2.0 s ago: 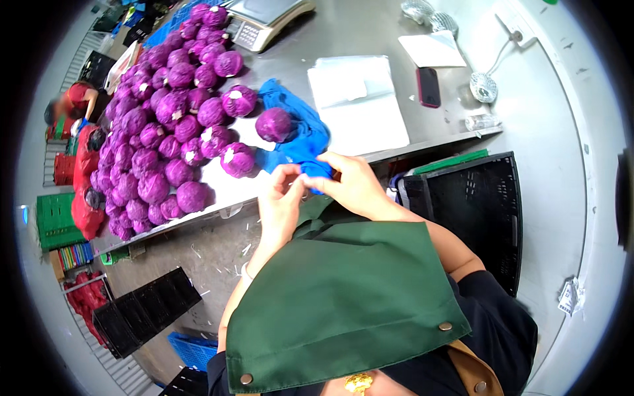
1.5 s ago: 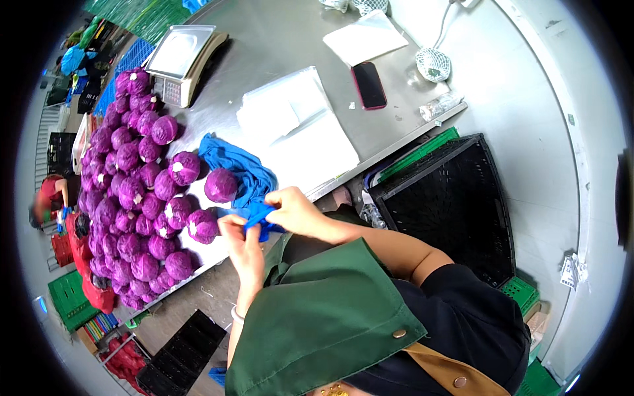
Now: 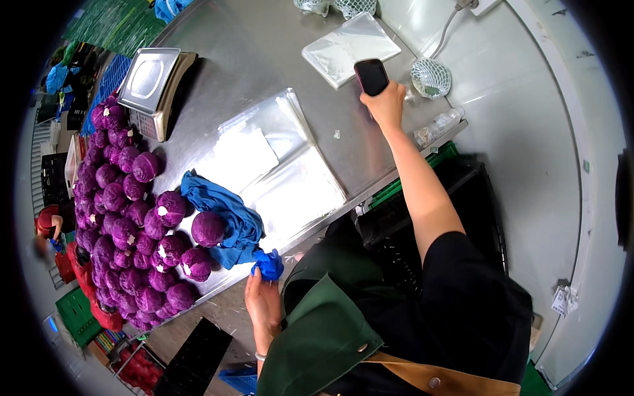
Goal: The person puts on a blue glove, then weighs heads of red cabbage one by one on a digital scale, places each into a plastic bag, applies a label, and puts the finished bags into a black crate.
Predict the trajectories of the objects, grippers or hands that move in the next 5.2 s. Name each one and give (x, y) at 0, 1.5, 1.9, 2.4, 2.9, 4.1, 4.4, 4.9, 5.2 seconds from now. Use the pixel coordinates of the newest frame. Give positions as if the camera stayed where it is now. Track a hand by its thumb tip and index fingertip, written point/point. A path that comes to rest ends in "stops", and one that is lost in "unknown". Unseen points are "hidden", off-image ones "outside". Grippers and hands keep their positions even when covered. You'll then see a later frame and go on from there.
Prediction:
blue glove: (268, 264) (264, 241) (248, 265) (192, 304) (251, 289) (232, 299) (240, 301) (229, 301) (235, 305)
left hand: (254, 269)/(261, 259) (256, 256)/(252, 254) (224, 261)/(236, 249) (207, 312)/(197, 305) (246, 291)/(241, 287) (255, 306)/(261, 319) (249, 310)/(261, 315) (238, 315)/(227, 313) (232, 308)/(233, 305)
right hand: (364, 96)/(386, 87) (273, 222)/(271, 214) (258, 274)/(251, 249) (230, 313)/(215, 311) (261, 284)/(261, 287) (231, 321)/(234, 316) (229, 301)/(232, 302) (214, 283)/(217, 293) (239, 319)/(250, 305)

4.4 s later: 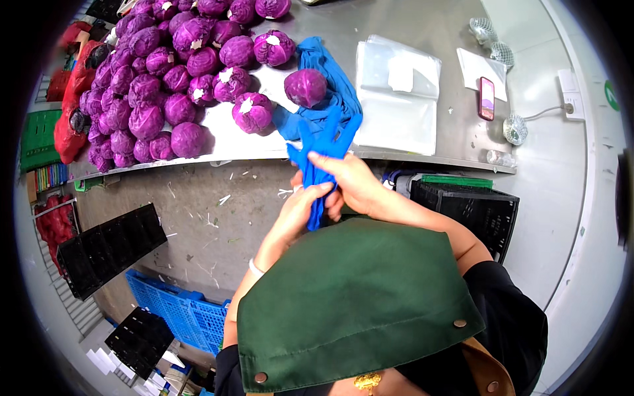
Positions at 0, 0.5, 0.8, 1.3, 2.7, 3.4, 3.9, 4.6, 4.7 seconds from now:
blue glove: (321, 163) (313, 154) (302, 168) (308, 158) (265, 137) (283, 145) (292, 142) (275, 149) (268, 149)
left hand: (322, 180)/(325, 196) (295, 182)/(295, 167) (292, 170)/(292, 169) (304, 183)/(302, 183) (265, 133)/(266, 120) (287, 129)/(289, 115) (277, 137)/(284, 120) (262, 104)/(248, 95) (226, 112)/(245, 93)
right hand: (315, 153)/(303, 162) (326, 120)/(312, 135) (303, 183)/(312, 181) (312, 174)/(324, 174) (292, 201)/(301, 197) (296, 195)/(302, 194) (301, 201)/(308, 198) (311, 221)/(321, 214) (301, 220)/(310, 214)

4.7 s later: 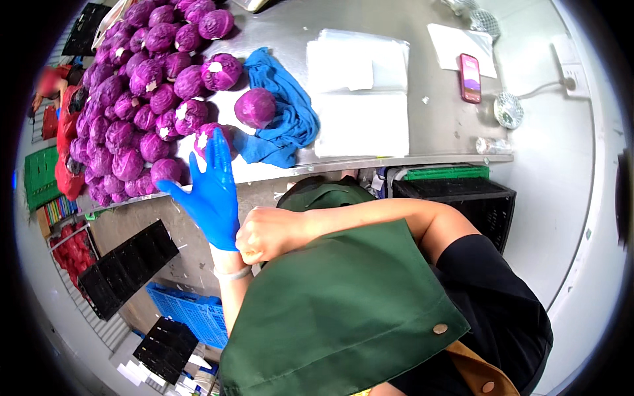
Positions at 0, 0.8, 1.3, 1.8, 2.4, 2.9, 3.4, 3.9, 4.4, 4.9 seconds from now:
blue cloth: (288, 115) (288, 115) (288, 115) (288, 115) (288, 115) (288, 115) (288, 115) (288, 115) (276, 115) (399, 130)
red cabbage: (221, 71) (221, 71) (221, 71) (221, 71) (221, 71) (221, 71) (217, 73) (237, 1) outside outside
red cabbage: (256, 108) (256, 108) (256, 108) (256, 108) (256, 108) (256, 108) (256, 108) (253, 107) (226, 86) (226, 72)
left hand: (165, 175)/(186, 142) (201, 96)/(208, 88) (237, 57)/(246, 55) (262, 63)/(269, 60) (266, 29)/(261, 18) (270, 53)/(259, 43) (213, 126)/(195, 117) (261, 116)/(240, 97) (239, 90)/(211, 77) (296, 92)/(295, 83)
right hand: (254, 254)/(262, 246) (280, 61)/(293, 60) (269, 7)/(272, 15) (321, 7)/(323, 16) (356, 22)/(372, 18) (355, 33)/(379, 20) (232, 95)/(225, 57) (234, 18)/outside (279, 129)/(269, 97) (456, 139)/(437, 106)

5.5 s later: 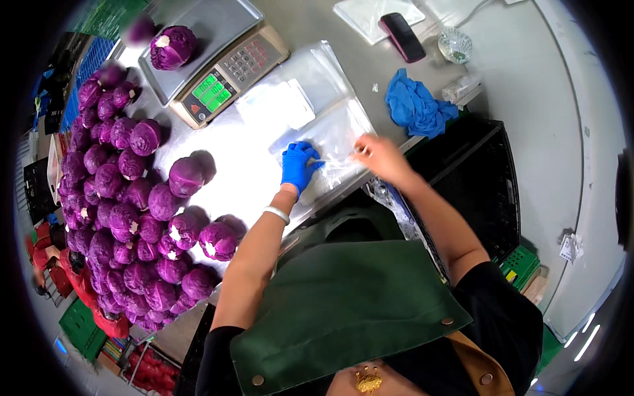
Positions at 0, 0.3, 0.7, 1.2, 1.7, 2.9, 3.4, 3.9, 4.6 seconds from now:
red cabbage: (172, 48) (172, 48) (172, 48) (172, 48) (188, 43) (250, 215) (264, 226) stops
clear plastic bag with label: (322, 139) (309, 142) (255, 168) (212, 175) (229, 155) (256, 215) (284, 237) (289, 255) (287, 253)
left hand: (319, 157)/(316, 153) (297, 160)/(298, 156) (234, 186)/(231, 181) (214, 193)/(207, 182) (257, 177)/(248, 160) (223, 236)/(230, 214) (260, 265)/(246, 251) (283, 267)/(264, 249) (293, 265)/(274, 248)
right hand: (354, 155)/(361, 143) (309, 166)/(315, 173) (270, 208)/(266, 197) (218, 105)/(222, 79) (193, 35)/(196, 35) (276, 207)/(284, 208) (334, 245)/(340, 241) (293, 305)/(289, 301) (284, 302)/(283, 299)

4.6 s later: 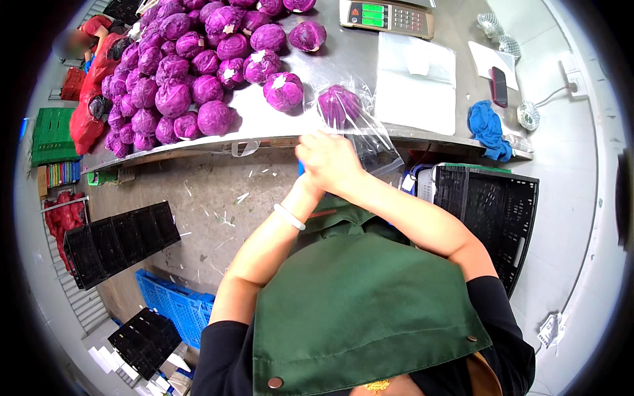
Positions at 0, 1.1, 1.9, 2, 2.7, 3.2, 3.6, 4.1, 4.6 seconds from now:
clear plastic bag with label: (349, 127) (340, 133) (354, 139) (353, 140) (338, 137) (338, 138) (337, 114) (336, 107) (339, 105)
left hand: (327, 161)/(331, 126) (300, 162)/(307, 154) (328, 179)/(331, 162) (327, 178)/(331, 162) (293, 175)/(290, 145) (268, 158)/(257, 138) (304, 144)/(310, 133) (298, 116)/(315, 121) (337, 102)/(332, 90)
right hand: (303, 170)/(307, 164) (320, 196)/(325, 187) (365, 199)/(370, 191) (363, 197)/(367, 188) (433, 240)/(429, 235) (389, 193)/(381, 188) (374, 125)/(363, 124) (345, 129)/(332, 109) (344, 124)/(342, 89)

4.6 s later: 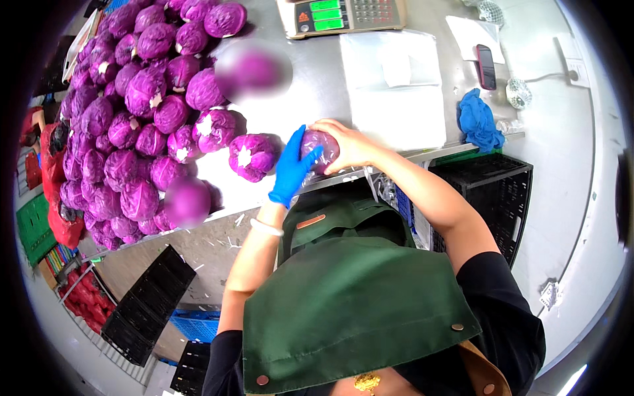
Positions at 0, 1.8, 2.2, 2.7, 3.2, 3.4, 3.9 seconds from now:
red cabbage: (253, 156) (253, 156) (265, 150) (336, 164) (294, 139) (288, 141) (311, 160)
clear plastic bag with label: hidden (340, 106) (350, 106) (310, 110) (307, 154) (307, 157) (317, 201)
left hand: (315, 149)/(304, 130) (340, 152)/(344, 147) (352, 160)/(356, 145) (307, 171)/(322, 130) (287, 182)/(324, 147) (259, 199)/(267, 165) (296, 241)/(287, 219)
right hand: (329, 171)/(315, 127) (286, 164)/(281, 127) (278, 150)/(267, 124) (343, 177)/(349, 132) (334, 149)/(347, 118) (349, 159)/(358, 156) (333, 246)/(333, 230)

